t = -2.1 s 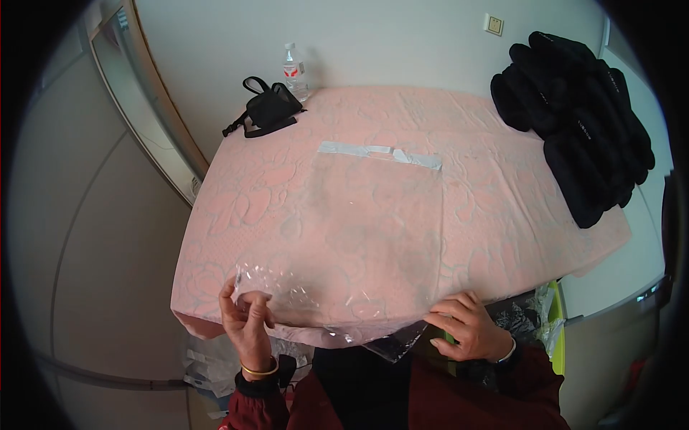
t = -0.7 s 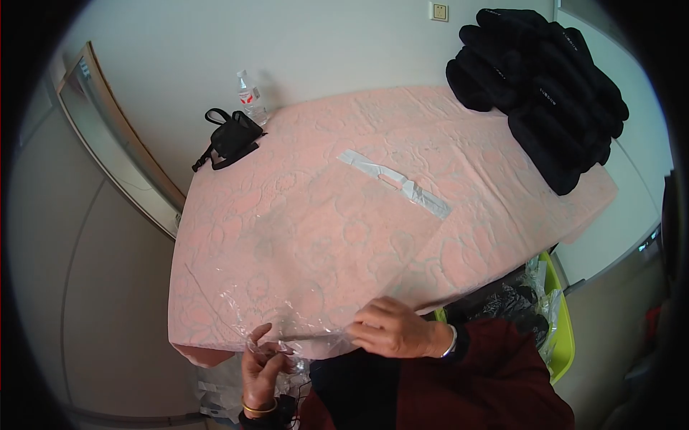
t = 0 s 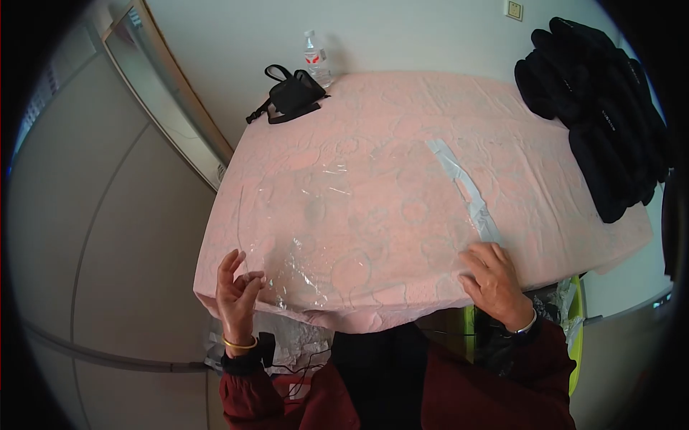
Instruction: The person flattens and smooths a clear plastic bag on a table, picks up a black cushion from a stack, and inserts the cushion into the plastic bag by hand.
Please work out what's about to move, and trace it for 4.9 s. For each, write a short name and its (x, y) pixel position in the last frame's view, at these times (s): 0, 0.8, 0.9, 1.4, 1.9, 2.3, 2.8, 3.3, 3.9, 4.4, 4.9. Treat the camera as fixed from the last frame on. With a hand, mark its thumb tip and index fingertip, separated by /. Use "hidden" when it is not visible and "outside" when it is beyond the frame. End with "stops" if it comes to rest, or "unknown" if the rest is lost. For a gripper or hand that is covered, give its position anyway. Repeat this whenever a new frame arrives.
clear plastic bag with white handle: (361, 226) (351, 224) (353, 223) (351, 220) (372, 232) (372, 229) (374, 229) (373, 233) (375, 229) (380, 253) (374, 250)
left hand: (257, 283)/(234, 252) (447, 319)/(437, 274) (436, 315)/(417, 265) (301, 308)/(262, 264) (319, 318)/(280, 274) (417, 303)/(397, 255) (301, 282)/(267, 243) (318, 291)/(285, 250) unknown
right hand: (464, 281)/(463, 264) (449, 285)/(446, 247) (451, 291)/(448, 245) (454, 289)/(455, 241) (483, 286)/(486, 260) (437, 289)/(446, 236) (448, 289)/(460, 234) (449, 294)/(465, 241) (451, 299)/(458, 250) (462, 329)/(469, 281) (453, 312)/(457, 258)

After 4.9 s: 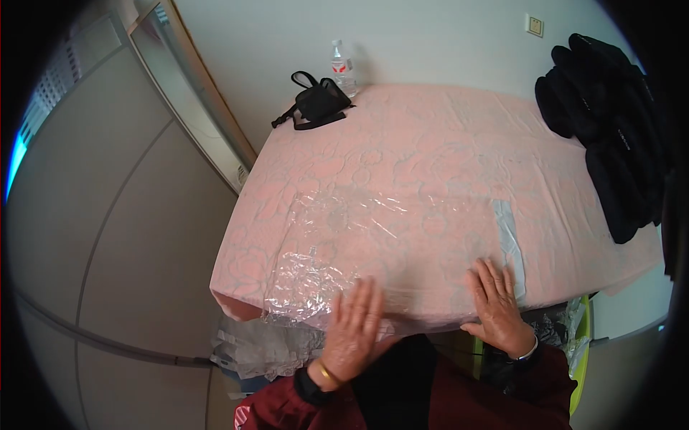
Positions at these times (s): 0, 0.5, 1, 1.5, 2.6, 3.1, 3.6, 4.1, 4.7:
clear plastic bag with white handle: (394, 260) (389, 254) (399, 265) (396, 267) (413, 271) (407, 273) (416, 291) (397, 279) (398, 274)
left hand: (395, 336)/(378, 286) (402, 315)/(381, 258) (337, 316)/(300, 274) (429, 334)/(410, 277) (357, 309)/(332, 266) (381, 305)/(357, 254) (369, 288)/(343, 235) (439, 293)/(424, 241) (314, 248)/(288, 216)
right hand: (466, 325)/(473, 273) (449, 324)/(468, 261) (454, 335)/(476, 274) (435, 331)/(450, 267) (455, 320)/(477, 259) (456, 321)/(479, 258) (497, 289)/(507, 233) (465, 277)/(463, 236) (469, 272)/(473, 232)

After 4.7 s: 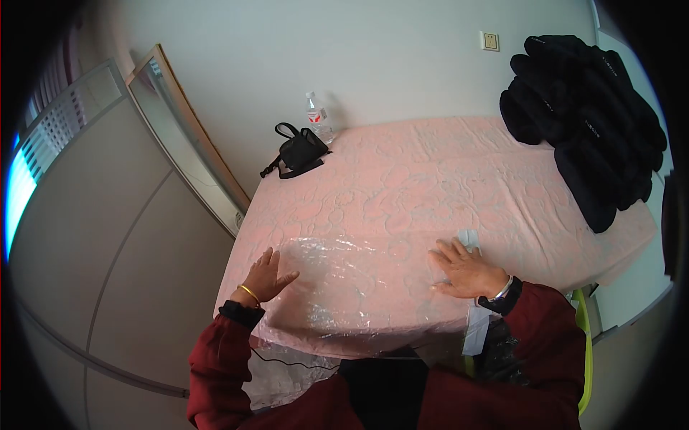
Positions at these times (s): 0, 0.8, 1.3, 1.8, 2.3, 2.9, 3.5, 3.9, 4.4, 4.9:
clear plastic bag with white handle: (371, 296) (392, 249) (387, 250) (387, 246) (377, 250) (376, 262) (380, 258) (376, 252) (376, 270) (372, 272)
left hand: (298, 279)/(277, 255) (376, 348)/(373, 321) (301, 326)/(305, 313) (388, 339)/(370, 286) (350, 342)/(323, 292) (340, 360)/(314, 317) (406, 350)/(390, 295) (353, 336)/(330, 283) (347, 364)/(318, 320) (413, 355)/(393, 297)
right hand: (435, 287)/(437, 252) (440, 304)/(453, 294) (399, 338)/(394, 307) (403, 332)/(405, 284) (428, 336)/(439, 281) (411, 346)/(414, 298) (397, 341)/(397, 291) (415, 333)/(419, 276) (425, 360)/(428, 311) (396, 343)/(397, 296)

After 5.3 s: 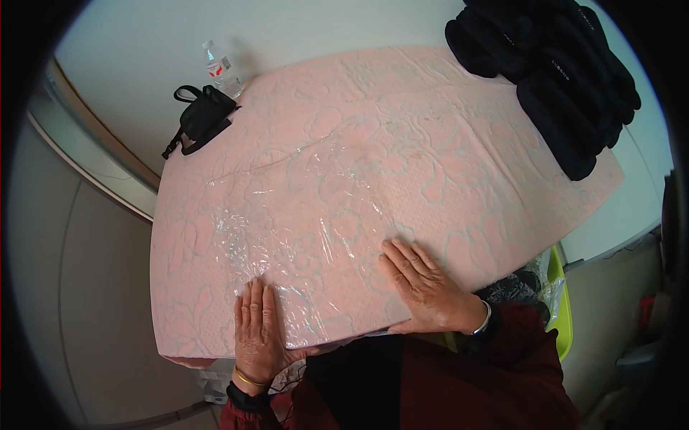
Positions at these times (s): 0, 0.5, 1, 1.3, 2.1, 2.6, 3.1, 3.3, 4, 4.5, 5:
clear plastic bag with white handle: (307, 253) (316, 287) (323, 292) (311, 279) (328, 311) (324, 306) (322, 304) (323, 307) (332, 317) (334, 308) (359, 227)
left hand: (320, 349)/(267, 289) (333, 382)/(280, 335) (380, 373)/(338, 313) unknown
right hand: (388, 333)/(386, 259) (402, 364)/(409, 302) (364, 351)/(360, 289) (380, 337)/(381, 263) (398, 361)/(407, 292) (373, 338)/(377, 266) (392, 333)/(399, 251) (400, 330)/(410, 249) (357, 328)/(347, 258) (391, 299)/(389, 231) (445, 241)/(468, 217)

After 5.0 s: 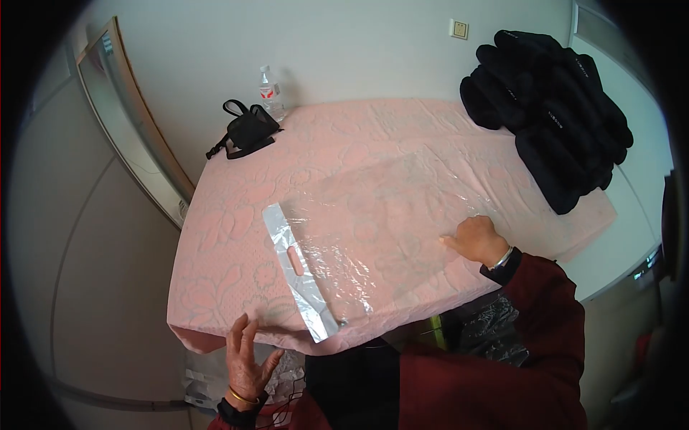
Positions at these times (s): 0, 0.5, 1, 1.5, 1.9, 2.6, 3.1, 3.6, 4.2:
clear plastic bag with white handle: (377, 236) (396, 232) (388, 242) (368, 258) (367, 259) (357, 253) (358, 277) (361, 269) (356, 281)
left hand: (284, 352)/(256, 320) (312, 335)/(318, 322) (279, 331)/(283, 328) (252, 348)/(245, 324) (351, 321)/(321, 282) (302, 328)/(260, 290) (303, 338)/(267, 304) (331, 324)/(298, 284) (277, 331)/(244, 301)
right hand: (446, 250)/(466, 235) (349, 346)/(341, 291) (446, 277)/(456, 237) (428, 294)/(437, 257) (354, 323)/(354, 277) (442, 280)/(452, 240) (410, 317)/(424, 266) (400, 317)/(410, 260) (419, 318)/(431, 265)

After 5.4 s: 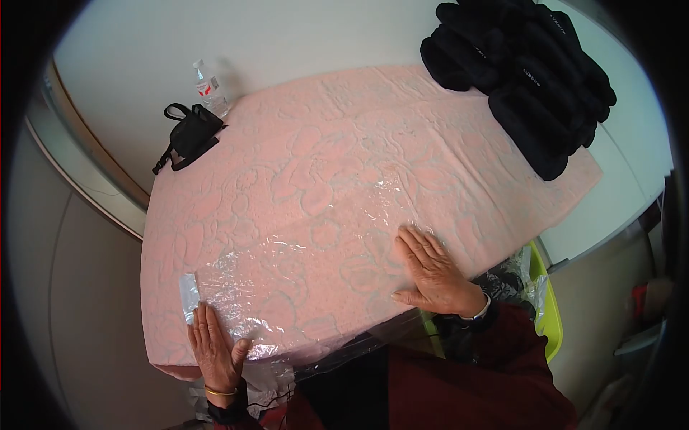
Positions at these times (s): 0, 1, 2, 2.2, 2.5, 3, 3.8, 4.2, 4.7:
clear plastic bag with white handle: (318, 296) (309, 301) (313, 287) (312, 283) (315, 287) (292, 290) (344, 246) (318, 253) (309, 257)
right hand: (395, 298)/(401, 239) (395, 296)/(391, 243) (408, 336)/(408, 280) (406, 353)/(400, 300) (399, 345)/(398, 302) (418, 314)/(416, 300) (420, 295)/(419, 267) (369, 325)/(365, 291) (337, 373)/(324, 333)

